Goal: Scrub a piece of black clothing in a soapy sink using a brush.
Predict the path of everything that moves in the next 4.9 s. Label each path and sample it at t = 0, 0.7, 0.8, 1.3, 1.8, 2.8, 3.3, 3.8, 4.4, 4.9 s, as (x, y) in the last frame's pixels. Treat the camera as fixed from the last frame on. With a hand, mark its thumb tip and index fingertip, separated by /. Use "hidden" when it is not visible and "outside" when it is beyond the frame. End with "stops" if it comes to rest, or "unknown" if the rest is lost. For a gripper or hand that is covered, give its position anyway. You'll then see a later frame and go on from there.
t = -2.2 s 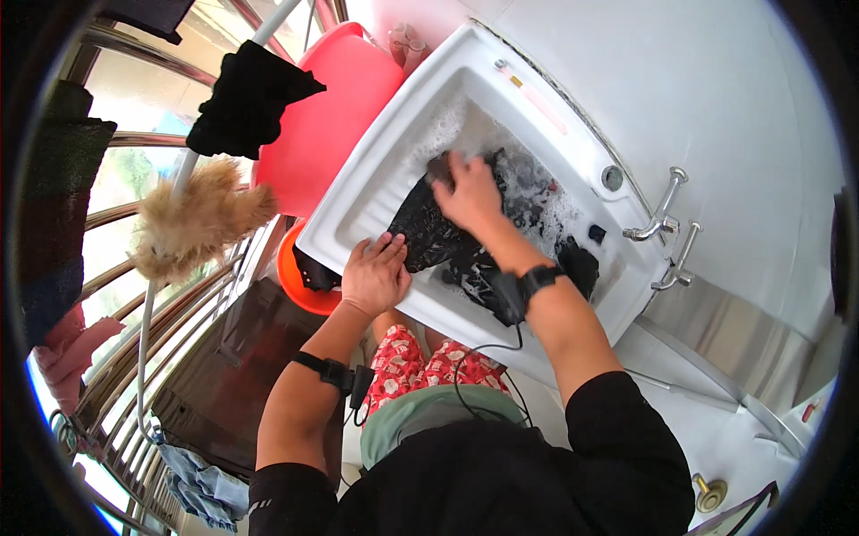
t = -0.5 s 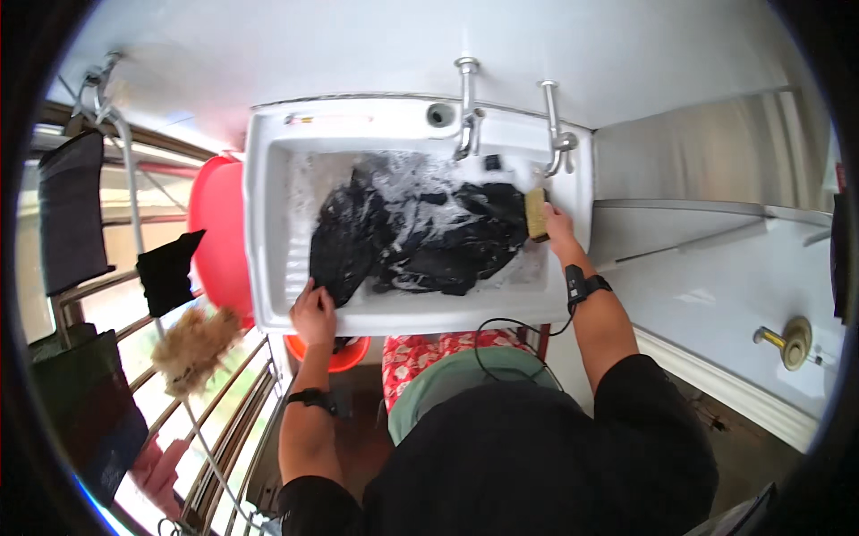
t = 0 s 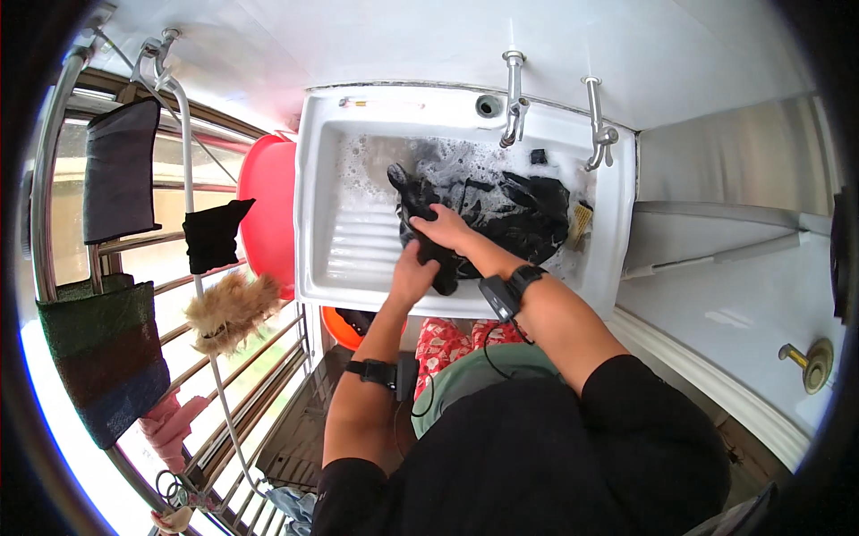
black garment: (476, 225) (480, 239) (492, 235) (590, 149) (533, 134) (496, 181) (624, 171) (584, 247) (699, 292) (567, 227)
left hand: (433, 262)/(427, 248) (412, 233)/(403, 221) (425, 234)/(420, 209) (358, 94)/(376, 85) outside (406, 188)/(398, 157) outside (440, 156)/(375, 142) unknown
right hand: (418, 223)/(430, 210) (500, 195)/(479, 167) (511, 179)/(491, 144) unknown

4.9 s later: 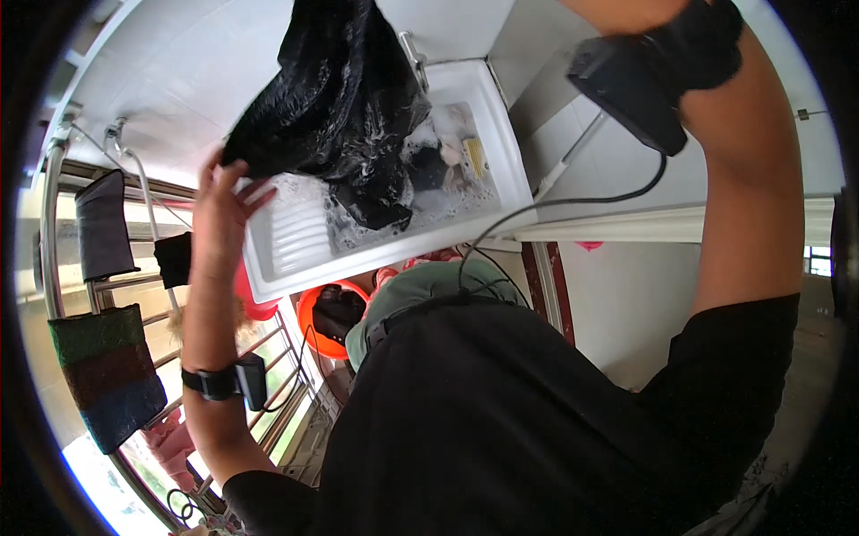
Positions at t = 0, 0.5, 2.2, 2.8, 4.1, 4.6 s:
black garment: (342, 107) (365, 120) (446, 36) (327, 207) (322, 212) (322, 212)
left hand: (234, 171)/(231, 156) (452, 297)/(451, 291) (462, 147)/(448, 131) (300, 252)/(288, 248) (326, 264)/(320, 239) (328, 261)/(326, 255)
right hand: outside (337, 58)/(337, 63) outside (263, 156)/(265, 135) (469, 179)/(491, 157) (484, 186)/(499, 163)

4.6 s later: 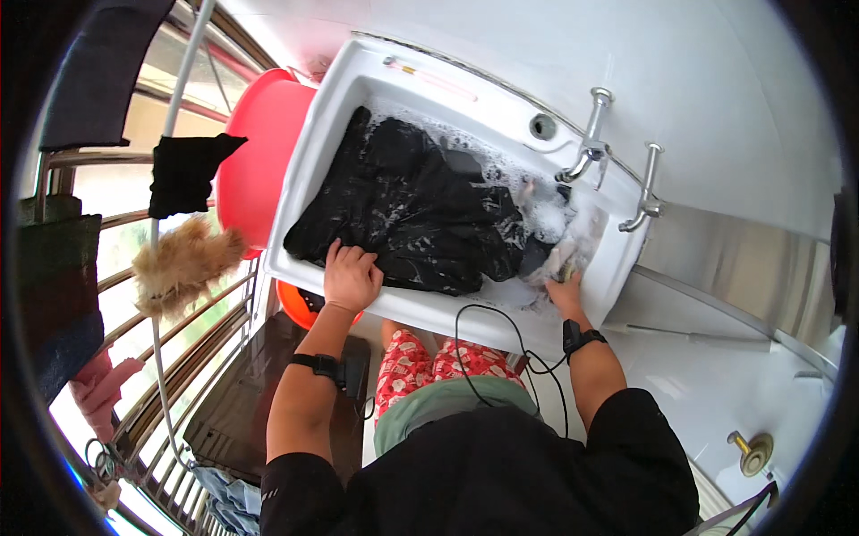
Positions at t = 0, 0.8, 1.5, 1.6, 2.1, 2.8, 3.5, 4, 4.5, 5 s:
black garment: (403, 208) (387, 208) (390, 211) (389, 217) (393, 209) (398, 207) (403, 193) (397, 185) (393, 196) (395, 205)
brown scrub brush: (569, 271) (440, 172) (421, 147) (411, 162) (419, 154) (441, 151) (358, 231) (374, 213) (420, 208) (400, 160)
left hand: (375, 268)/(375, 259) (371, 281)/(372, 262) (378, 275)/(379, 254) stops
right hand: (550, 282)/(575, 269) (435, 186)/(449, 148) (421, 163)/(423, 129) (409, 179)/(417, 142) (417, 166)/(424, 135) (428, 160)/(443, 137) (368, 254)/(355, 227) (381, 228)/(369, 199) (418, 216)/(421, 185) (395, 172)/(399, 141)

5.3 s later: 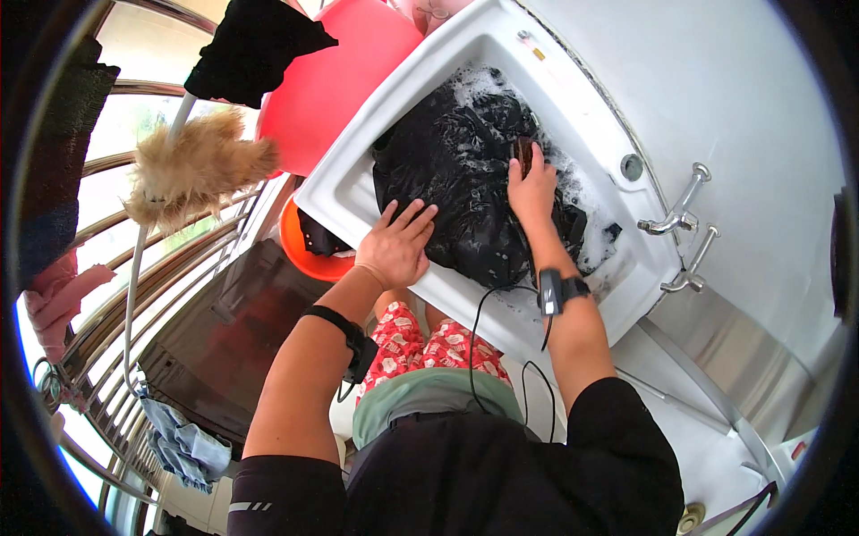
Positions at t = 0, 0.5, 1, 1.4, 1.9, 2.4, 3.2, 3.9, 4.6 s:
black garment: (467, 181) (481, 172) (484, 183) (478, 193) (463, 196) (466, 192) (455, 169) (462, 174) (463, 170)
brown scrub brush: (523, 154) (418, 158) (533, 194) (563, 260) (511, 184) (486, 125) (451, 169) (510, 166) (503, 145)
left hand: (419, 252)/(427, 224) (414, 258)/(416, 240) (464, 201)/(472, 186) (444, 187)/(456, 166) (420, 189)/(429, 151) (422, 206)/(434, 180) (402, 228)/(415, 222) (419, 217)/(442, 196) (398, 227)/(410, 204)
right hand: (513, 161)/(535, 143) (417, 176)/(423, 145) (529, 188)/(544, 176) (561, 255)/(575, 240) (505, 193)/(521, 174) (473, 140)/(486, 118) (445, 189)/(455, 163) (502, 178)/(518, 159) (497, 153)/(513, 135)

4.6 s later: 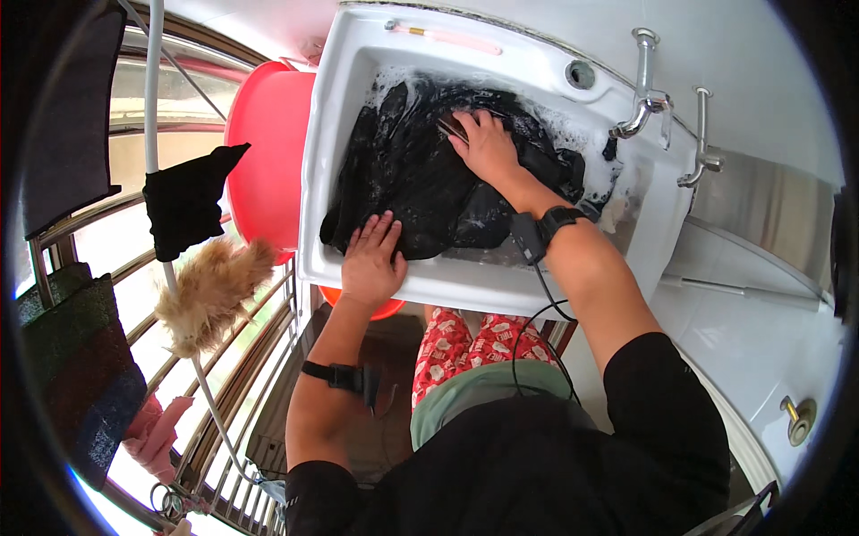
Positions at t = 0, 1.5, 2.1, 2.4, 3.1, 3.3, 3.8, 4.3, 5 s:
black garment: (429, 174) (445, 165) (432, 196) (451, 202) (427, 208) (444, 202) (440, 201) (448, 175) (460, 182)
brown scrub brush: (455, 129) (500, 200) (451, 161) (527, 178) (491, 183) (546, 197) (494, 181) (476, 208) (540, 185)
left hand: (399, 255)/(400, 229) (408, 238)/(406, 229) (373, 246)/(371, 241) (446, 180)/(452, 165) (309, 160)/(306, 150) (350, 142)/(343, 128) (393, 198)/(392, 196) (437, 209)/(429, 203) (444, 207)/(443, 182)
right hand: (454, 140)/(458, 115) (499, 215)/(504, 189) (452, 183)/(461, 155) (521, 194)/(538, 172) (483, 203)/(498, 181) (528, 205)/(543, 188) (492, 199)/(502, 175) (472, 229)/(486, 201) (533, 201)/(551, 180)

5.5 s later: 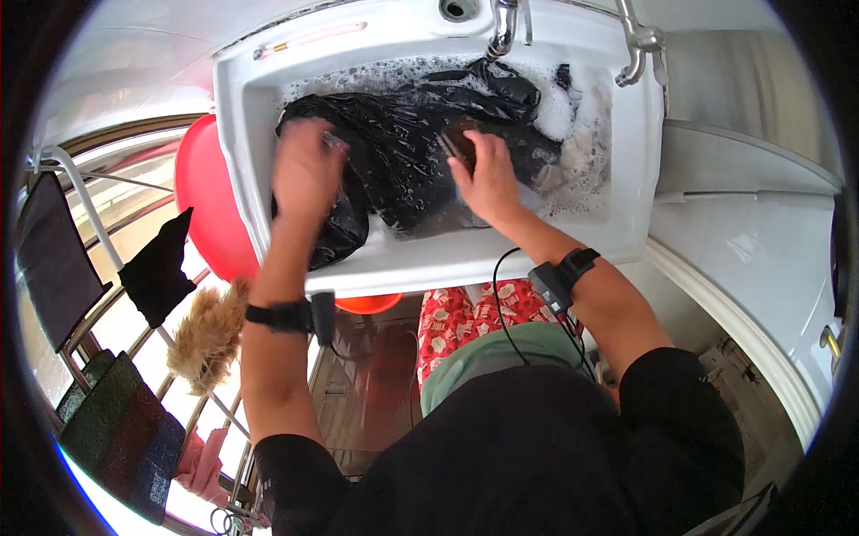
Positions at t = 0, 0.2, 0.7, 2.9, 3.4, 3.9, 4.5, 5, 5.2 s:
black garment: (389, 154) (367, 149) (386, 158) (361, 157) (372, 154) (390, 170) (399, 163) (380, 178) (397, 177)
brown scrub brush: (459, 146) (361, 180) (489, 142) (387, 165) (486, 128) (467, 158) (491, 167) (407, 122) (486, 108)
left hand: (330, 154)/(315, 136) (340, 227)/(343, 217) (352, 208)/(352, 203) (322, 236)/(327, 232) (367, 215)/(365, 212) (360, 292)/(357, 289) (356, 192)/(357, 181) (353, 177)/(346, 171) (312, 185)/(306, 186)
right hand: (445, 163)/(461, 135) (371, 202)/(375, 168) (481, 158)/(486, 132) (396, 190)/(395, 140) (489, 153)/(501, 107) (476, 182)/(472, 135) (503, 193)/(496, 146) (421, 150)/(426, 98) (489, 129)/(502, 90)

